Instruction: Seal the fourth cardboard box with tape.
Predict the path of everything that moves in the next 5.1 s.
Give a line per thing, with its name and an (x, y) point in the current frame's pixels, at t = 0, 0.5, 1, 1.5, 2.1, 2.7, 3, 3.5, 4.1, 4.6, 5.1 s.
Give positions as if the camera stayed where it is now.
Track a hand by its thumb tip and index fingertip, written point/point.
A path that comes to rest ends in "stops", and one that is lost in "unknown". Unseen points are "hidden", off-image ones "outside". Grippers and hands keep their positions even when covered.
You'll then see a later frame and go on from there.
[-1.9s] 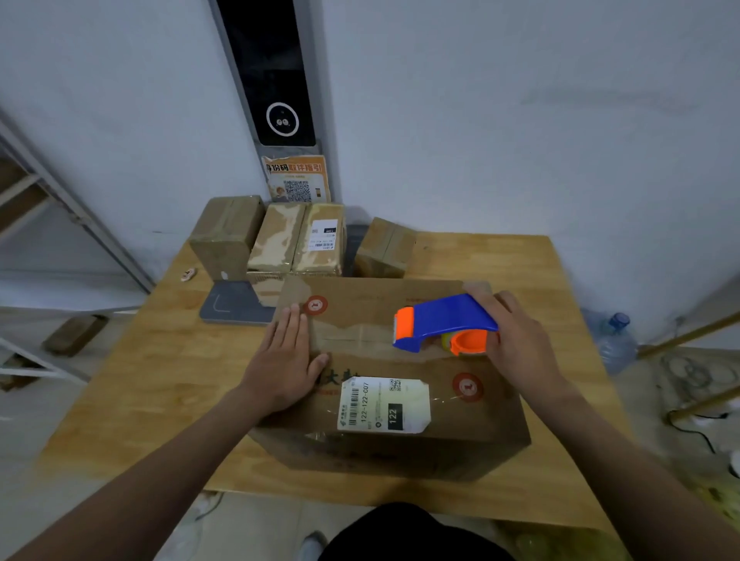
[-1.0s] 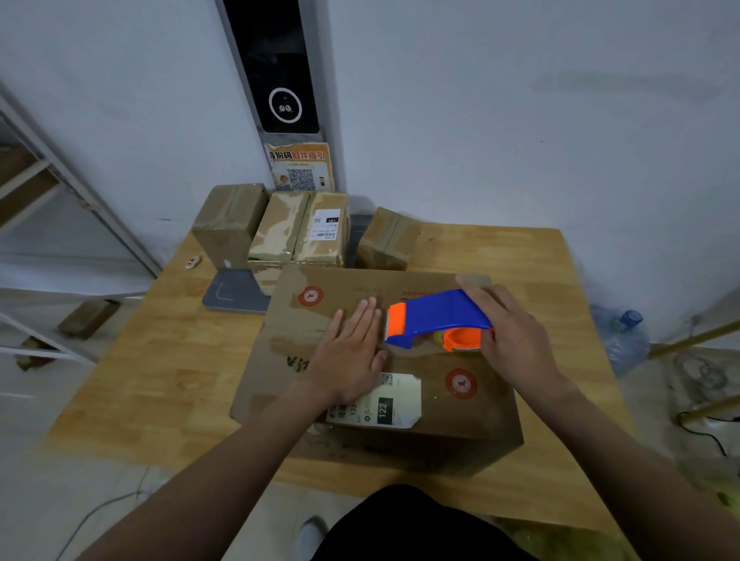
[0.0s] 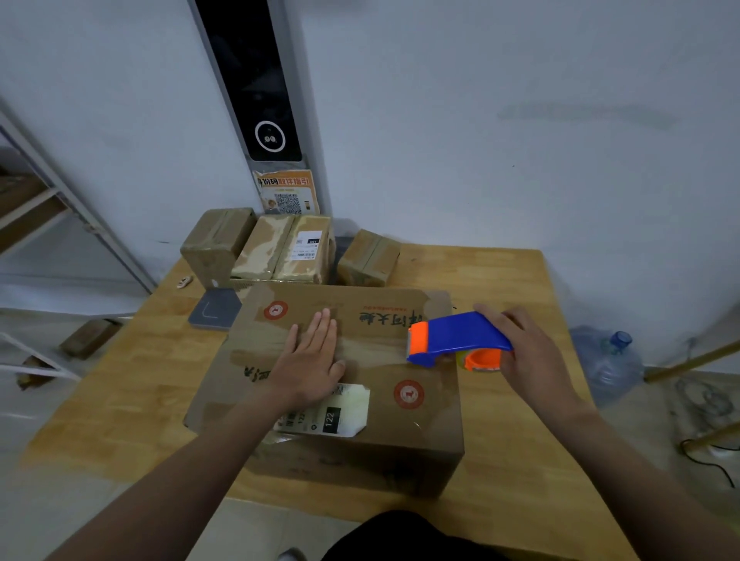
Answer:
large cardboard box with red logos and white label: (333, 377) (334, 377) (334, 376) (335, 373) (339, 372) (339, 372) (342, 371) (349, 363) (342, 357) (335, 365) (335, 360)
blue and orange tape dispenser: (460, 339) (461, 341) (487, 340) (510, 353) (512, 353) (547, 366) (522, 371) (518, 406) (504, 434) stops
left hand: (344, 357)/(332, 316) (409, 363)/(399, 321) (407, 365)/(397, 320) (428, 371)/(402, 319) (454, 376)/(437, 328) (457, 377)/(456, 332) (457, 378)/(452, 331) (456, 375)/(450, 331) (453, 373)/(442, 327) (361, 346)/(348, 308) (306, 337)/(289, 306)
right hand: (495, 347)/(480, 304) (496, 350)/(484, 309) (529, 349)/(511, 304) (553, 362)/(534, 319) (559, 364)/(543, 320) (605, 382)/(581, 335) (572, 376)/(541, 337) (564, 409)/(558, 387) (524, 402)/(528, 394) (389, 332)/(405, 302) (413, 345)/(447, 326)

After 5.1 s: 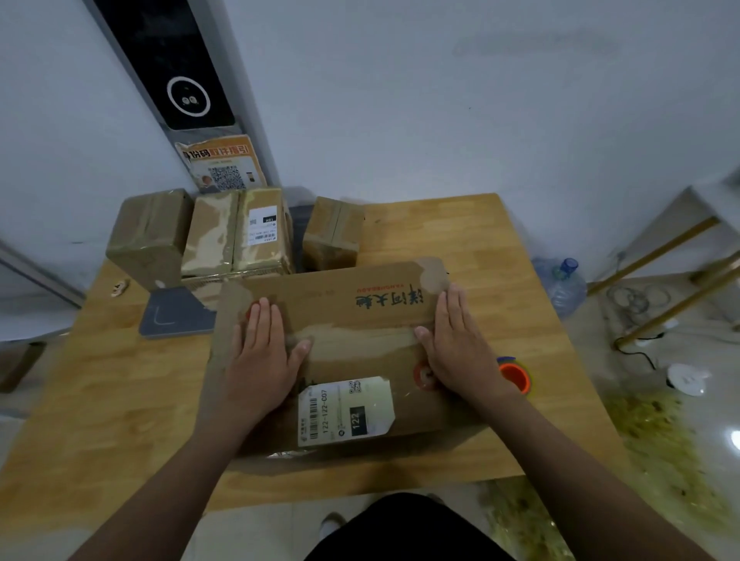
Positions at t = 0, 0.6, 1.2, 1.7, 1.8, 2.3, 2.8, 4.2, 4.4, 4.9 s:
large cardboard box with red logos and white label: (341, 356) (348, 359) (345, 361) (342, 363) (337, 368) (281, 423) (242, 481) (271, 380) (260, 376) (264, 389)
blue and orange tape dispenser: (511, 375) (511, 375) (511, 375) (511, 375) (511, 375) (511, 375) (511, 375) (511, 375) (496, 380) (479, 384)
left hand: (305, 339)/(272, 305) (308, 339)/(269, 303) (310, 351)/(263, 322) (312, 390)/(258, 376) (301, 391)/(251, 368) (197, 405)/(176, 354) outside/(104, 511) (282, 380)/(249, 332) (375, 362)/(360, 324) (438, 341)/(420, 311)
right hand: (422, 326)/(447, 296) (428, 315)/(433, 324) (413, 309)/(437, 277) (382, 292)/(394, 264) (387, 304)/(398, 273) (334, 423)/(392, 384) (267, 541)/(342, 494) (372, 383)/(400, 357) (475, 403)/(478, 378) (501, 373)/(498, 354)

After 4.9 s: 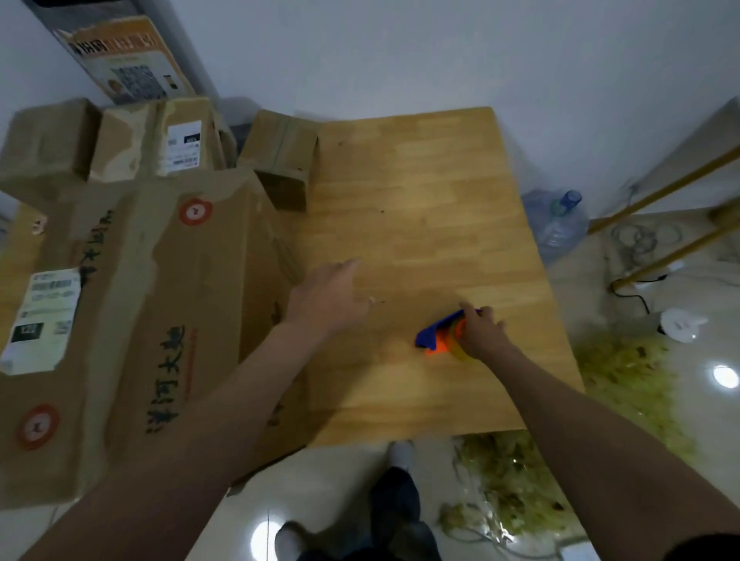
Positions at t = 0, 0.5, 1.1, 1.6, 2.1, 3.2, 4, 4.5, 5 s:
large cardboard box with red logos and white label: (145, 335) (145, 335) (145, 335) (145, 335) (145, 335) (145, 335) (145, 335) (145, 335) (167, 359)
blue and orange tape dispenser: (447, 333) (421, 309) (282, 273) (112, 331) (127, 362) (271, 406) (272, 405) (268, 405) (266, 409)
left hand: (374, 296)/(359, 257) (332, 317)/(323, 274) (26, 413)/(50, 369) outside outside outside outside/(5, 482) outside outside
right hand: (462, 327)/(463, 305) (452, 326)/(447, 299) (276, 358)/(240, 274) (34, 465)/outside (79, 512)/outside (225, 517)/(164, 488) (226, 516)/(165, 482) (221, 519)/(159, 489) (218, 523)/(162, 489)

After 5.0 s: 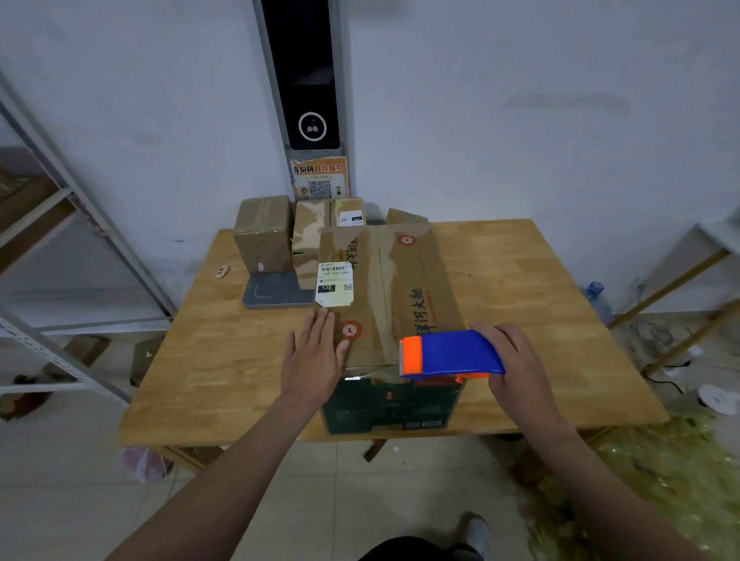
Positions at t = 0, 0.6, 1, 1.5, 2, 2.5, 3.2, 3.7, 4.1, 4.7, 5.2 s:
blue and orange tape dispenser: (452, 355) (456, 354) (453, 356) (481, 351) (492, 351) (494, 352) (494, 350) (500, 351) (530, 344) (520, 344) (522, 344)
left hand: (343, 337)/(328, 311) (368, 334)/(348, 311) (375, 330)/(356, 307) (374, 330)/(361, 306) (375, 336)/(379, 306) (417, 326)/(385, 320) (431, 320)/(419, 307) (438, 323)/(420, 303) (436, 324)/(419, 305) (462, 320)/(443, 304) (477, 321)/(460, 311)
right hand: (479, 370)/(474, 324) (485, 369)/(478, 322) (482, 370)/(474, 322) (517, 365)/(500, 318) (524, 362)/(510, 320) (523, 365)/(510, 320) (518, 360)/(506, 318) (528, 359)/(513, 317) (553, 349)/(541, 312) (543, 351)/(531, 314) (543, 357)/(530, 318)

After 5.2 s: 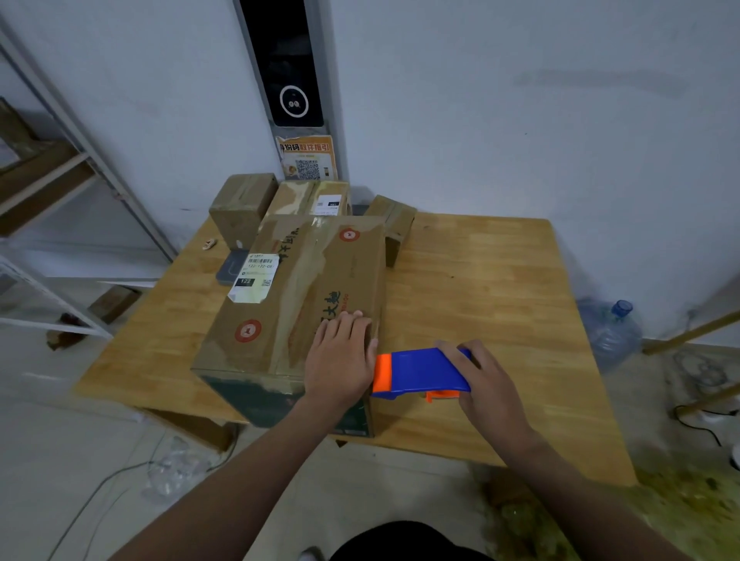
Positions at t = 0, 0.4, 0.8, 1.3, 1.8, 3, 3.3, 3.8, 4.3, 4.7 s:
large cardboard box with red logos and white label: (301, 320) (303, 318) (305, 317) (305, 317) (307, 309) (287, 313) (284, 313) (286, 310) (281, 315) (282, 316)
blue and orange tape dispenser: (423, 372) (434, 375) (454, 377) (429, 371) (455, 382) (453, 394) stops
left hand: (372, 339)/(365, 324) (372, 338)/(366, 309) (369, 338)/(365, 310) (369, 339)/(365, 312) (375, 341)/(363, 318) (276, 326)/(276, 299) (256, 325)/(264, 301) (222, 323)/(217, 299) (243, 327)/(234, 290) (268, 380)/(275, 314)
right hand: (448, 391)/(437, 344) (469, 394)/(453, 342) (484, 394)/(472, 342) (464, 372)/(440, 335) (496, 381)/(479, 356) (276, 322)/(295, 297) (305, 331)/(320, 305) (354, 341)/(365, 313) (318, 328)/(339, 295) (256, 366)/(287, 313)

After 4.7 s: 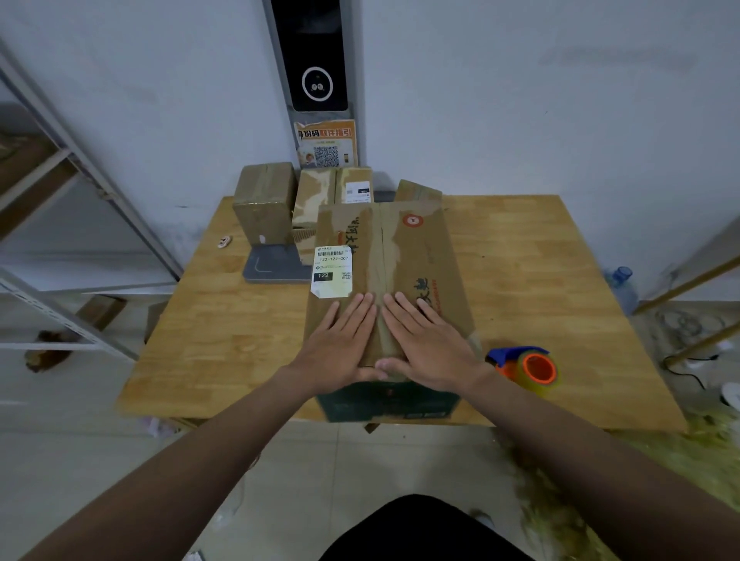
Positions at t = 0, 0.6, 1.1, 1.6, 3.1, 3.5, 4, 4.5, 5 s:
large cardboard box with red logos and white label: (387, 307) (384, 309) (382, 314) (384, 314) (398, 300) (397, 306) (385, 307) (356, 322) (359, 308)
left hand: (390, 372)/(371, 306) (329, 381)/(333, 316) (319, 385)/(335, 318) (399, 372)/(379, 307) (456, 365)/(425, 306) (415, 338)/(387, 300) (382, 319)/(344, 300) (316, 335)/(309, 295) (339, 331)/(279, 318)
right hand: (376, 359)/(387, 303) (414, 372)/(416, 313) (410, 370)/(416, 312) (413, 371)/(416, 313) (464, 371)/(439, 329) (463, 350)/(440, 319) (424, 302)/(439, 271) (372, 353)/(399, 311) (387, 263)/(414, 230)

